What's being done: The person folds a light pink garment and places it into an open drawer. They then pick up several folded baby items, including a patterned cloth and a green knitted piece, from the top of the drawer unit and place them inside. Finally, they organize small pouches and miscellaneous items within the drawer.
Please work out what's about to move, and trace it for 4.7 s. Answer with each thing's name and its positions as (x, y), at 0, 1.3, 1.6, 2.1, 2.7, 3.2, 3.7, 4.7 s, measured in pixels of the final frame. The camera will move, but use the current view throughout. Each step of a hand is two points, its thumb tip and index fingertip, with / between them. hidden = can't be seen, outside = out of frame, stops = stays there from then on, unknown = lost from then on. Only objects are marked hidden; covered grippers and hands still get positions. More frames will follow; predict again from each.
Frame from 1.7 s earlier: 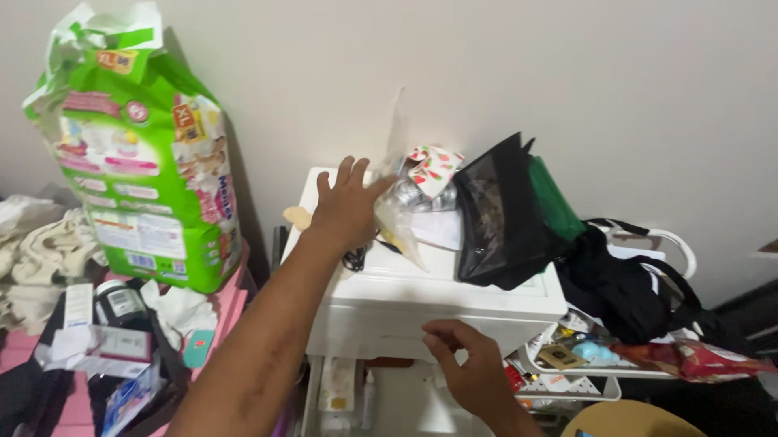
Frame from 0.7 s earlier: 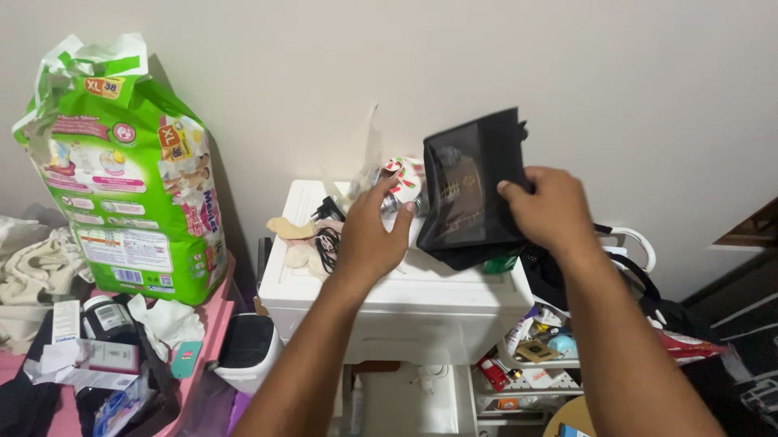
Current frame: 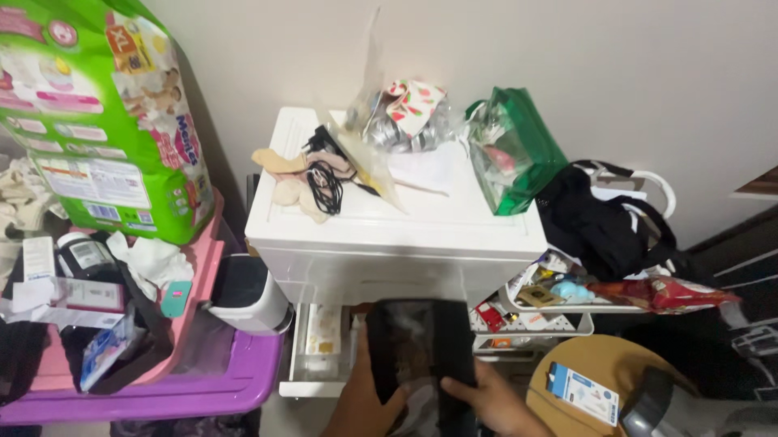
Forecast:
black mesh pouch: (419, 364) (394, 352) (392, 356) (392, 356) (415, 363) (416, 362) (413, 363) (418, 344)
left hand: (405, 389)/(361, 321) (379, 352)/(360, 312) (373, 359)/(356, 319) (371, 357)/(351, 323) (390, 365)/(377, 348) (385, 382)/(369, 350) (381, 351)/(359, 336) (405, 353)/(391, 332)
right hand: (446, 378)/(443, 363) (414, 345)/(417, 342) (408, 343)/(415, 342) (416, 340)/(422, 328) (416, 336)/(410, 331) (415, 334)/(410, 325) (409, 338)/(409, 330) (427, 330)/(425, 311)

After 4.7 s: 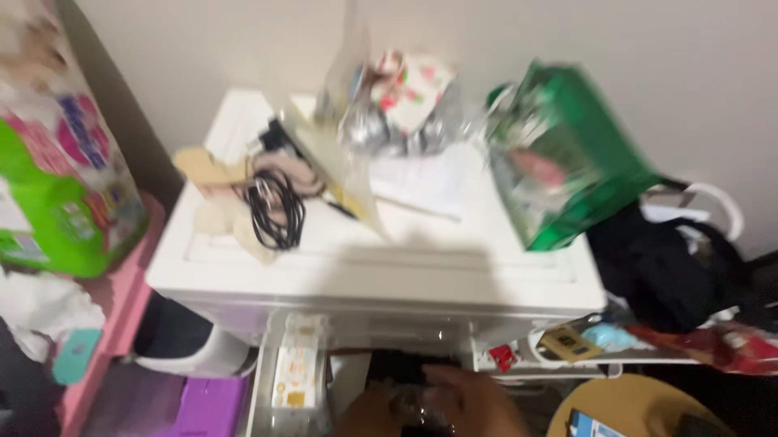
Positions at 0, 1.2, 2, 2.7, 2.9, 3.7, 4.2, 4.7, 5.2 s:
green transparent pouch: (562, 155) (538, 353) (349, 394) (333, 397) (318, 398) (317, 405) stops
clear plastic bag with small items: (344, 73) (344, 73) (344, 73) (344, 73) (344, 73) (344, 73) (344, 73) (344, 73) (350, 47)
clear zip bag with yellow strip: (331, 170) (331, 170) (331, 170) (331, 170) (331, 170) (331, 170) (331, 170) (348, 185) (324, 171)
left hand: (407, 409)/(390, 376) outside/(416, 329) (319, 394)/(302, 389) (325, 400)/(302, 378) (348, 406)/(329, 373) (282, 266)/(271, 246) (326, 200)/(356, 140) (317, 185)/(344, 172) (266, 213)/(303, 168)
right hand: (440, 390)/(437, 360) (645, 427)/(639, 357) (368, 374)/(380, 368) (347, 388)/(364, 370) (348, 401)/(365, 366) (455, 188)/(457, 164) (392, 154)/(401, 53) (396, 169)/(396, 85) (351, 49)/(381, 78)

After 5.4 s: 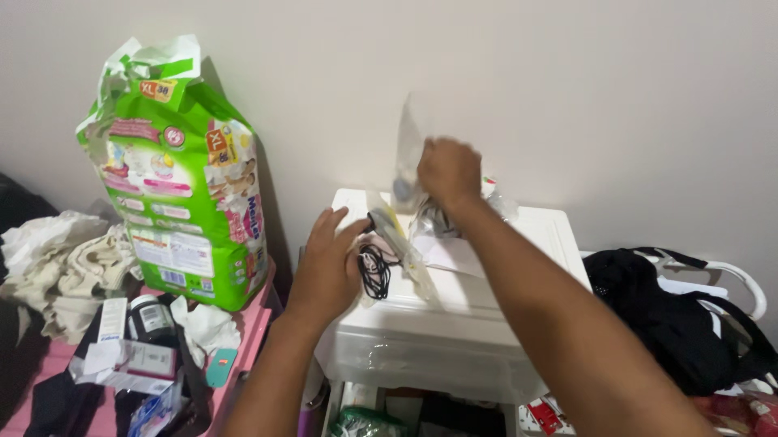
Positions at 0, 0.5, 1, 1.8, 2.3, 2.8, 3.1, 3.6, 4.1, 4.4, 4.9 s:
clear plastic bag with small items: (411, 155) (449, 320) outside (414, 414) (395, 416) (364, 400) (357, 400) stops
left hand: (352, 254)/(364, 222) (418, 372)/(385, 300) outside (405, 412)/(392, 387) outside/(387, 427) (370, 417)/(364, 390) (366, 429)/(357, 393) (389, 426)/(390, 403) (373, 256)/(387, 231) (376, 269)/(389, 262) (367, 261)/(392, 246)
right hand: (427, 142)/(432, 160) (511, 279)/(487, 285) outside (424, 403)/(426, 396) (401, 387)/(403, 390) (373, 379)/(376, 379) (364, 409)/(374, 398) (389, 421)/(378, 388) (449, 258)/(456, 236) (441, 276)/(444, 245) (474, 282)/(468, 257)

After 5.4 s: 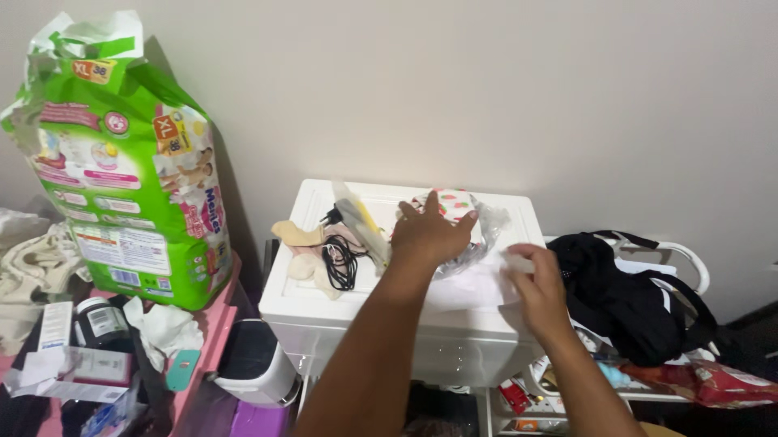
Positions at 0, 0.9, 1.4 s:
strawberry-print cloth bundled with bagged tins and paper: (452, 228) (497, 291) outside
left hand: (473, 218)/(426, 190) (477, 315)/(481, 275) outside
right hand: (501, 272)/(504, 252) (542, 317)/(519, 292) outside

